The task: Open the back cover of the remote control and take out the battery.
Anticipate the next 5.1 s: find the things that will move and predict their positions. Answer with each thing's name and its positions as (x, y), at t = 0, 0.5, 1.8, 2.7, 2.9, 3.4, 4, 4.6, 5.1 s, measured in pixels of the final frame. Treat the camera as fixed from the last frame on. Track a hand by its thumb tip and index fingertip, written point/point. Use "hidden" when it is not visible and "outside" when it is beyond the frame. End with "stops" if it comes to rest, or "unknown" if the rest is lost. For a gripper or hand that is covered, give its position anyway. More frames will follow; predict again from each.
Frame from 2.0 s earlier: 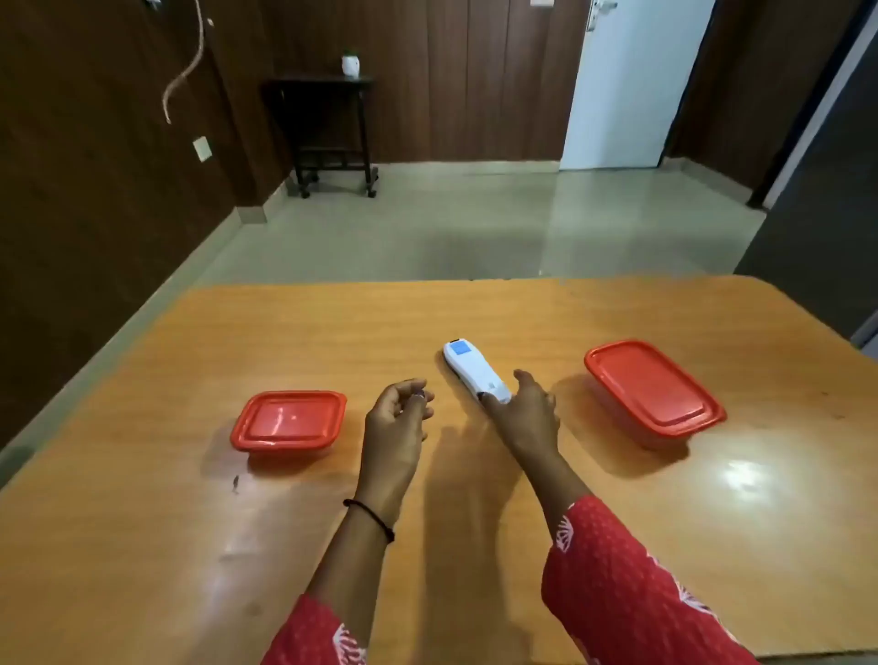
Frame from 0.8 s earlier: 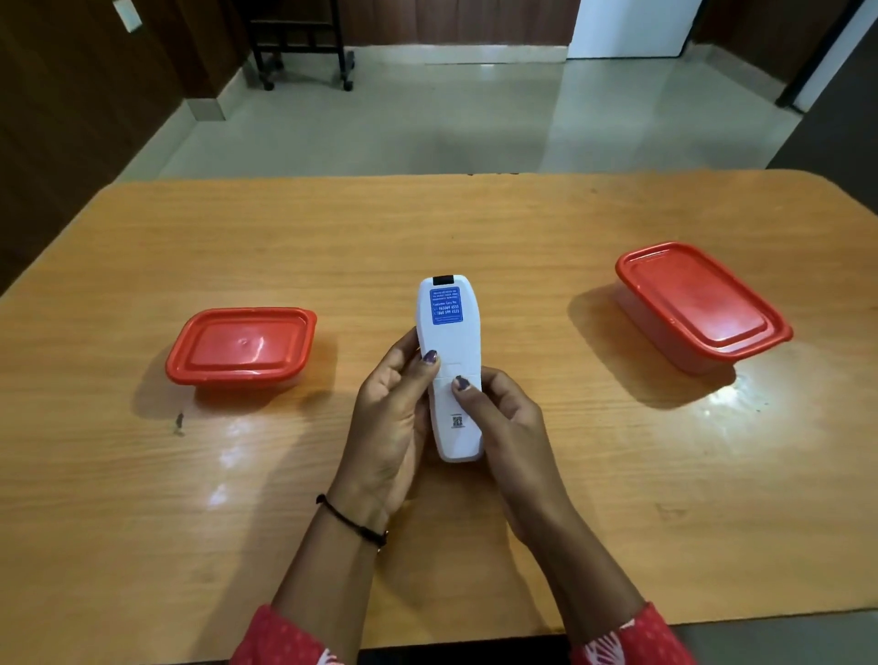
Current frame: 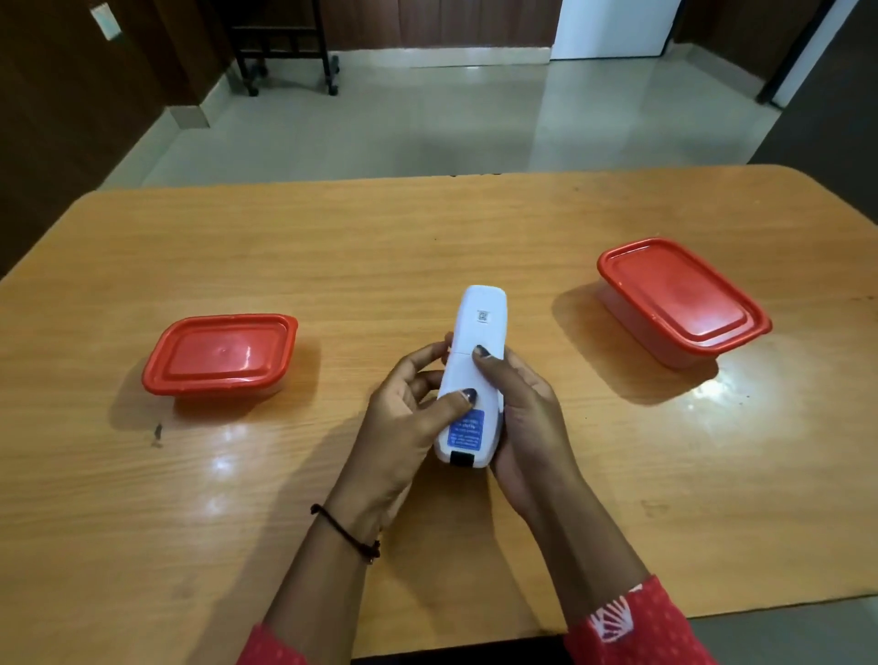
white remote control: (473, 376) (446, 400) (461, 393) (489, 370) (493, 376) (490, 388) (466, 383) (462, 390) (459, 394)
white battery cover: (480, 326) (435, 343) (412, 388) (446, 404) (422, 384) (382, 390) (352, 401) stops
blue battery: hidden hidden hidden hidden (479, 411) (494, 428) (483, 421) (479, 417) (468, 422)
blue battery: hidden hidden hidden hidden (467, 408) (480, 428) (471, 422) (470, 417) (456, 422)
left hand: (472, 396)/(460, 342) (431, 351)/(441, 330) (428, 417)/(415, 354) (470, 404)/(465, 363) (453, 384)/(428, 350) (421, 390)/(364, 364) (454, 378)/(461, 364) (454, 374)/(443, 342) (483, 474)/(440, 359)
right hand: (474, 351)/(457, 335) (438, 367)/(418, 354) (482, 424)/(474, 358) (523, 332)/(501, 310) (525, 336)/(500, 329) (511, 341)/(495, 343) (485, 356)/(479, 324) (489, 400)/(478, 395) (482, 402)/(466, 399)

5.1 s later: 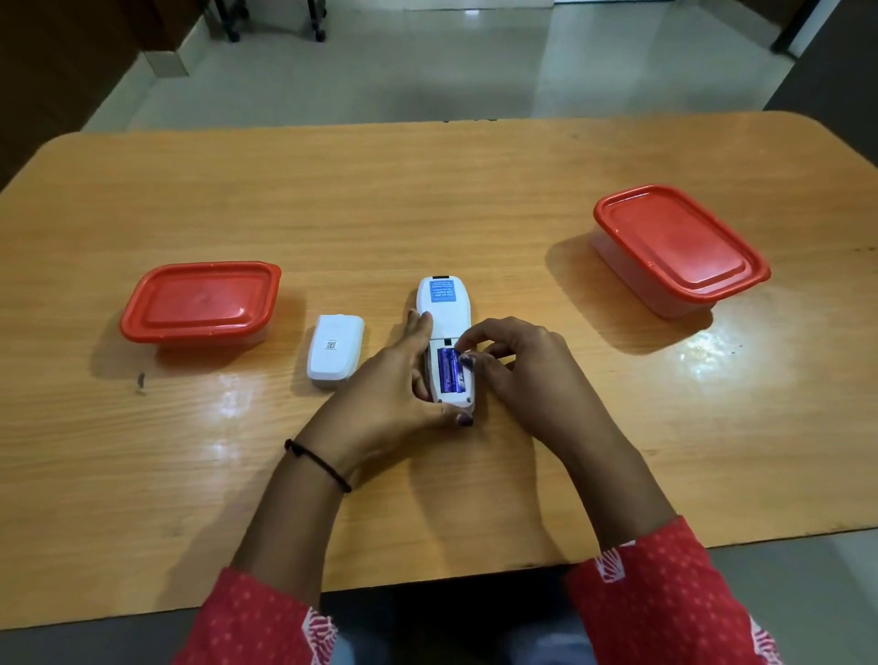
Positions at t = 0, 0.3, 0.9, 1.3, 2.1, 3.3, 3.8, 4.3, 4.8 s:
left hand: (471, 420)/(429, 308) (476, 403)/(434, 306) (477, 402)/(432, 304) (465, 394)/(432, 303) (457, 389)/(431, 302) (468, 395)/(438, 304) (477, 401)/(435, 301) (471, 392)/(435, 303) (464, 384)/(435, 305)
right hand: (471, 349)/(455, 347) (460, 330)/(455, 332) (475, 338)/(452, 339) (474, 343)/(456, 336) (465, 345)/(452, 349) (462, 333)/(450, 347) (461, 376)/(452, 355) (455, 342)/(456, 345) (449, 347)/(443, 353)

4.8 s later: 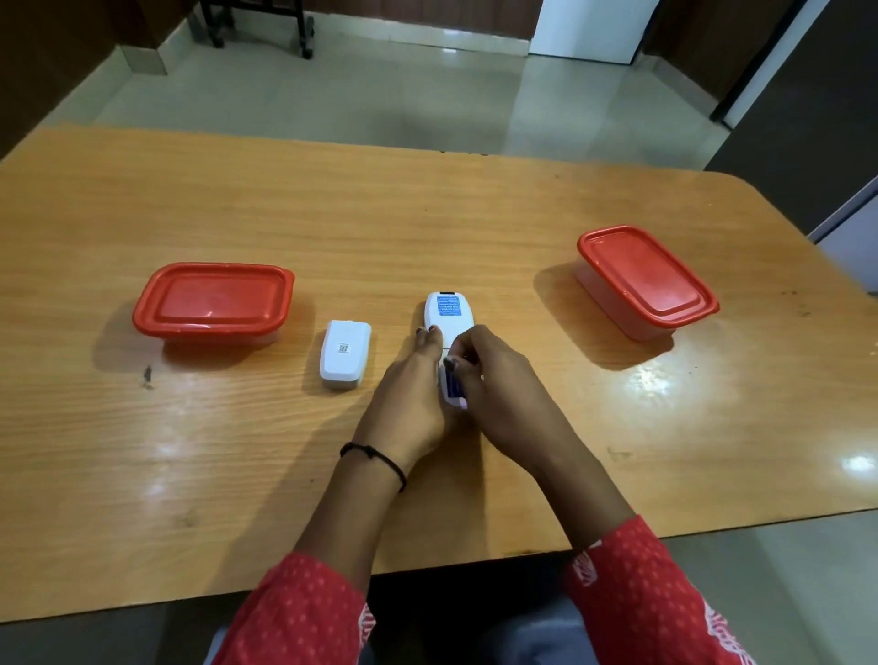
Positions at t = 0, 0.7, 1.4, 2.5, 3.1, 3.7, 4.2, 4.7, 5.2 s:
blue battery: (473, 367) (494, 351) (520, 352) stops
blue battery: (451, 380) (465, 368) (465, 367) (463, 371) (463, 364) (464, 369) (464, 369) (464, 368) hidden
left hand: (469, 389)/(442, 317) (489, 396)/(459, 316) (483, 397)/(455, 312) (487, 398)/(458, 315) (482, 394)/(457, 316) (489, 401)/(455, 319) (488, 400)/(456, 318) (482, 400)/(454, 319) (474, 393)/(454, 319)
right hand: (458, 354)/(452, 360) (499, 336)/(502, 318) (486, 337)/(482, 329) (467, 379)/(470, 380) (468, 395)/(464, 387) (476, 373)/(464, 367) (471, 379)/(470, 376) (474, 347)/(460, 343) (465, 337)/(461, 342)

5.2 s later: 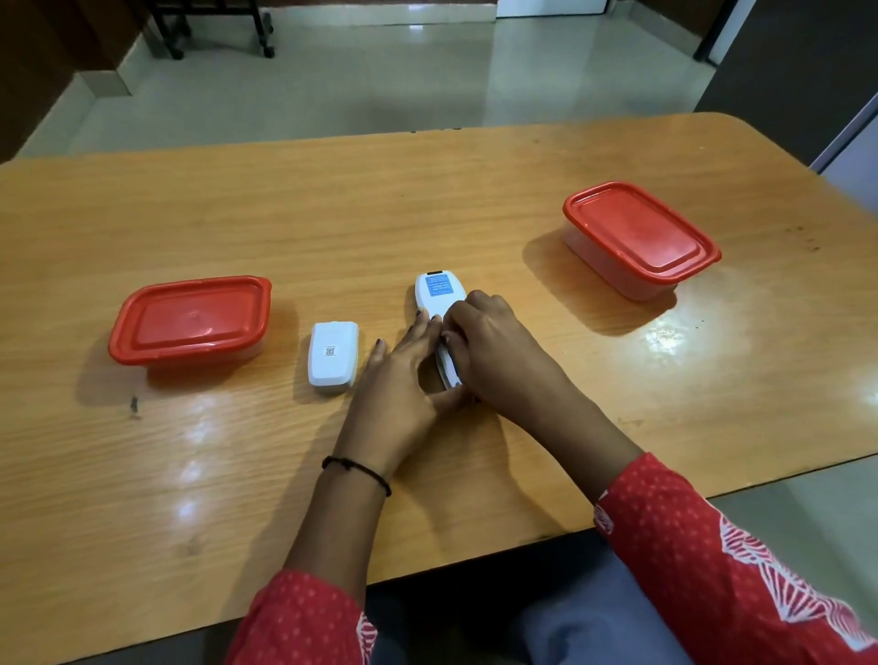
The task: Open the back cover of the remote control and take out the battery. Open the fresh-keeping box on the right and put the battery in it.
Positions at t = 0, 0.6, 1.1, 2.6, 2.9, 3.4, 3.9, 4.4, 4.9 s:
white remote control: (446, 329) (445, 330) (451, 332) (480, 328) stops
blue battery: hidden hidden (492, 315) (576, 338) stops
clear plastic food box: (631, 256) (631, 256) (631, 256) (636, 258) (556, 285) (463, 365) (471, 360) (494, 338) (471, 349)
red food box lid: (642, 230) (642, 230) (642, 230) (651, 228) (574, 242) (470, 311) (475, 307) (508, 292) (480, 295)
left hand: (471, 379)/(441, 305) (473, 379)/(442, 302) (481, 384)/(442, 301) (569, 309)/(553, 263) (593, 278)/(574, 279) (400, 314)/(514, 316) (411, 315)/(514, 308) (404, 299)/(539, 305) (394, 283)/(525, 297)
right hand: (453, 323)/(451, 328) (451, 322)/(449, 325) (490, 316)/(503, 293) (658, 286)/(655, 251) (623, 328)/(633, 273) (547, 386)/(524, 332) (562, 360)/(531, 327) (583, 338)/(556, 313) (541, 363)/(517, 328)

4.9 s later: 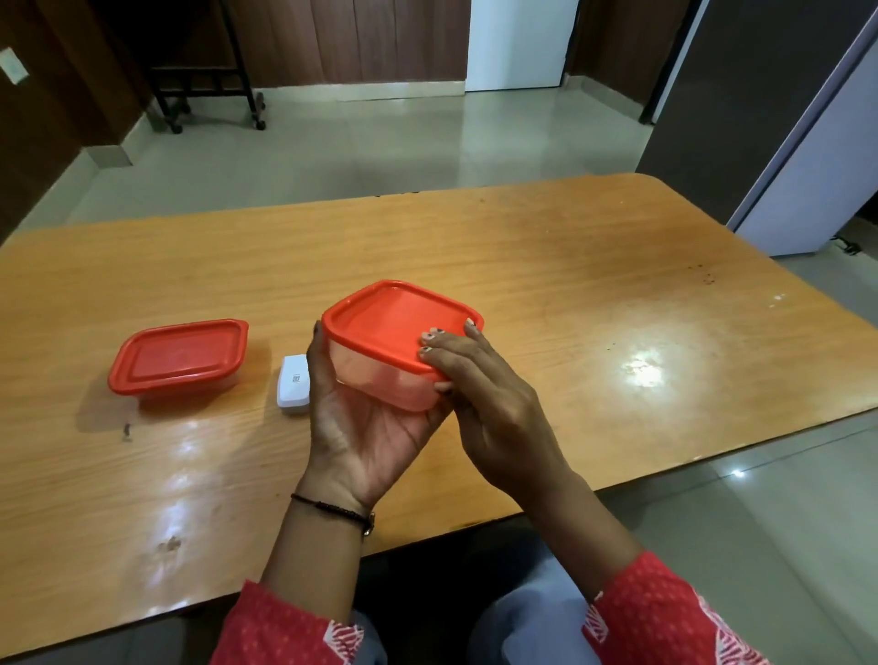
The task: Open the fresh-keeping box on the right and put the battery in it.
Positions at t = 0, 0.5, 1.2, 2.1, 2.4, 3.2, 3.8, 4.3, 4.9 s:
blue battery: (458, 359) (458, 359) (458, 359) (458, 359) (452, 358) (529, 353) (569, 404) (569, 404) hidden
blue battery: (488, 356) (488, 356) (488, 356) (488, 356) (470, 355) (582, 346) (605, 386) (605, 386) hidden
clear plastic food box: (395, 365) (422, 354) (548, 371) (581, 391) (581, 391) (581, 391) (581, 391) (576, 398) (546, 398)
red food box lid: (401, 324) (484, 245) (621, 330) (629, 334) (629, 334) (629, 334) (616, 330) (629, 310) (564, 375)
left hand: (332, 316)/(440, 325) (368, 330)/(432, 335) (522, 362)/(533, 353) (470, 368)/(441, 325) (471, 353)/(450, 321) (550, 365)/(529, 327) (560, 364)/(558, 329) (530, 376)/(535, 323) (493, 383)/(498, 360)
right hand: (449, 373)/(429, 347) (555, 248)/(527, 251) (658, 360)/(684, 361) (507, 345)/(503, 331) (480, 344)/(499, 337) (574, 353)/(573, 352) (629, 334)/(661, 309) (655, 303)/(680, 273) (520, 444)/(529, 405)

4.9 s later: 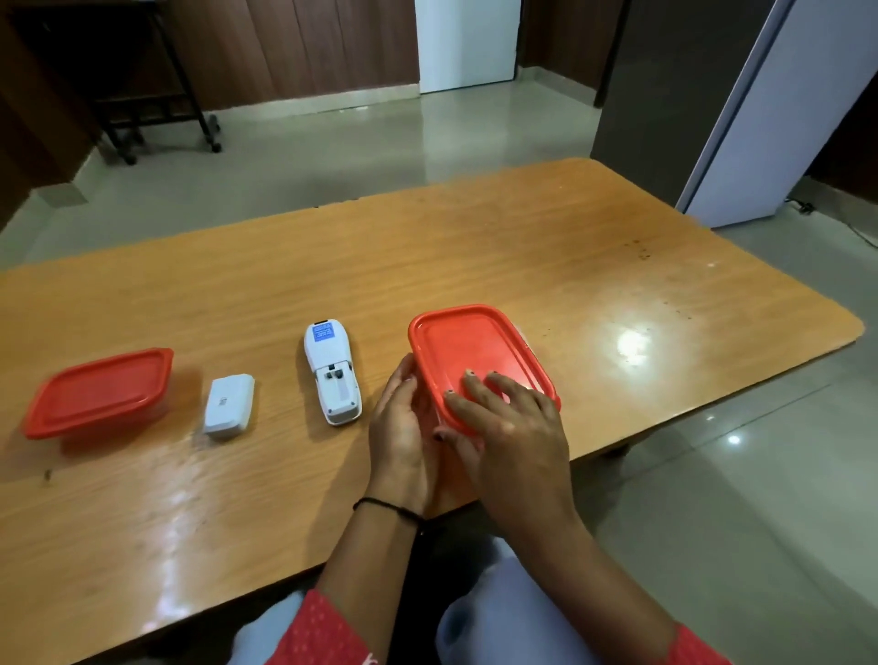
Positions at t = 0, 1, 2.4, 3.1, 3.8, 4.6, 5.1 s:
clear plastic food box: (477, 391) (445, 387) (443, 446) (581, 431) (600, 198) (573, 162) (578, 135)
red food box lid: (480, 366) (444, 369) (441, 438) (584, 408) (602, 181) (574, 146) (580, 120)
left hand: (420, 383)/(426, 358) (395, 365)/(388, 350) (375, 321)/(392, 381) (549, 388)/(497, 379) (571, 188)/(568, 185) (548, 152)/(543, 148) (548, 137)/(558, 134)
right hand: (444, 441)/(449, 401) (504, 348)/(497, 330) (491, 309)/(490, 391) (673, 404)/(639, 394) (645, 183)/(648, 184) (612, 151)/(614, 151) (603, 144)/(600, 139)

